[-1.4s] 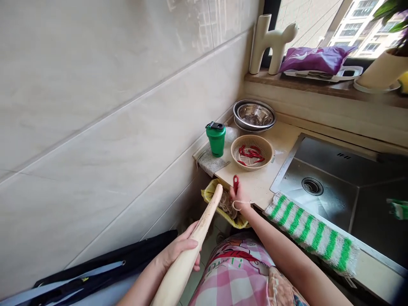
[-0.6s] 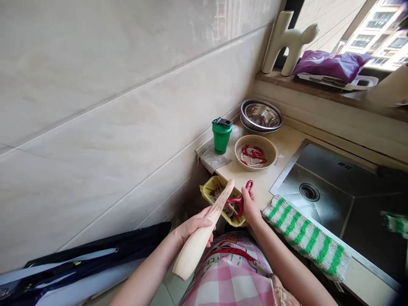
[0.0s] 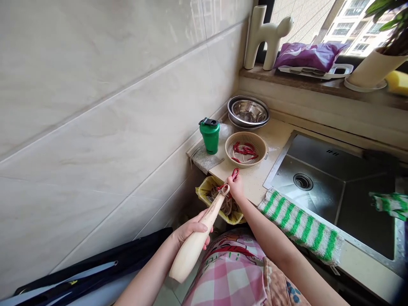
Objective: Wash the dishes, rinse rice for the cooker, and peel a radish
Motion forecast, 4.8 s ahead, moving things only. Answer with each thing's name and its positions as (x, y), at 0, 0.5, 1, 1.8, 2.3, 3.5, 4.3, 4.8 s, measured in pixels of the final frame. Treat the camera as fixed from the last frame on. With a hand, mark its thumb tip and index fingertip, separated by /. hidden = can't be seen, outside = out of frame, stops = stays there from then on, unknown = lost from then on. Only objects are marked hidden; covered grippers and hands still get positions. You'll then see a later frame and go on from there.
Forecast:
long white radish: (198, 237) (192, 257) (190, 250) (208, 232) hidden (212, 210) (221, 204) (221, 209)
red vegetable peeler: (232, 179) (231, 181) (240, 188) (240, 175) (234, 181) (239, 194) (243, 198) (255, 195)
left hand: (208, 229)/(215, 210) (179, 283)/(195, 236) (198, 249)/(201, 217) (217, 232)/(216, 206) unknown
right hand: (230, 176)/(232, 179) (227, 180)/(229, 180) (237, 184)/(239, 186) (240, 171)/(241, 174) (228, 180)/(230, 181) (240, 186)/(242, 192) (247, 189)/(249, 197) (260, 186)/(257, 191)

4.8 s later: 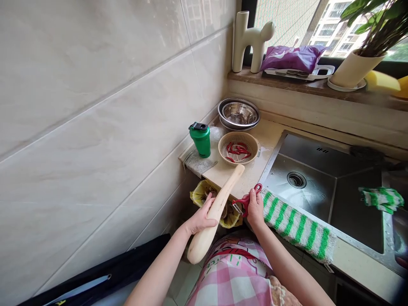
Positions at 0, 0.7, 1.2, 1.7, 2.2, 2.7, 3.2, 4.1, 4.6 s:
long white radish: (214, 214) (205, 241) (204, 245) (199, 245) (195, 245) (178, 256) (189, 231) (205, 217) (197, 238)
red vegetable peeler: (247, 198) (233, 187) (221, 199) (240, 174) (237, 176) (222, 189) (236, 192) (232, 199) (243, 187)
left hand: (218, 223)/(219, 198) (214, 236)/(215, 209) (215, 234)/(217, 207) unknown
right hand: (252, 188)/(250, 194) (232, 183)/(233, 186) (219, 194)/(223, 196) (239, 171)/(242, 173) (238, 172)/(241, 174) (219, 189)/(223, 189) (234, 183)/(237, 188) (235, 188)/(235, 195) (244, 178)/(245, 183)

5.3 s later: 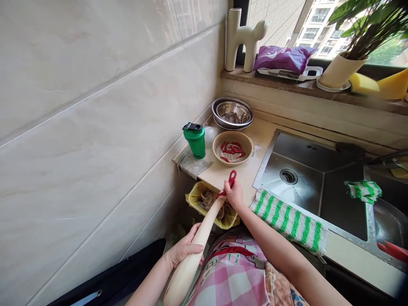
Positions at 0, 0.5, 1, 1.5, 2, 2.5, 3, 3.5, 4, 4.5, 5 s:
long white radish: (194, 250) (191, 252) (187, 259) (196, 248) (201, 248) (200, 250) (201, 247) (188, 274) (181, 276) (193, 238) (199, 230)
red vegetable peeler: (228, 185) (227, 187) (233, 189) (233, 196) (218, 201) (227, 185) (226, 183) (210, 196) (216, 194) (225, 196) (241, 187)
left hand: (202, 246)/(203, 224) (199, 245)/(205, 232) (193, 255)/(200, 244) (208, 233)/(209, 215) (219, 237)/(223, 221) (218, 239)/(216, 212) (218, 236)/(216, 209) (213, 245)/(211, 223) (204, 247)/(201, 223) (208, 221)/(206, 205) (214, 214)/(213, 204)
right hand: (228, 179)/(230, 182) (226, 181)/(229, 185) (233, 179)/(236, 186) (233, 186)/(236, 191) (215, 198)/(217, 193) (222, 185)/(225, 187) (224, 181)/(226, 182) (212, 191)/(214, 192) (213, 194)/(216, 193) (223, 190)/(226, 194) (238, 183)/(241, 187)

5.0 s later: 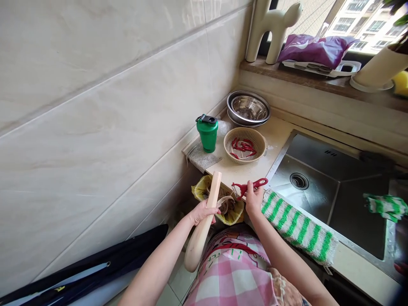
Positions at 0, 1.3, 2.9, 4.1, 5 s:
long white radish: (203, 223) hidden (192, 256) (200, 227) (191, 234)
red vegetable peeler: (250, 186) (229, 187) (236, 186) (242, 193) (236, 193)
right hand: (247, 181)/(249, 185) (228, 182)/(229, 186) (233, 184)/(234, 187) (239, 191)/(241, 192) (235, 187)/(238, 191)

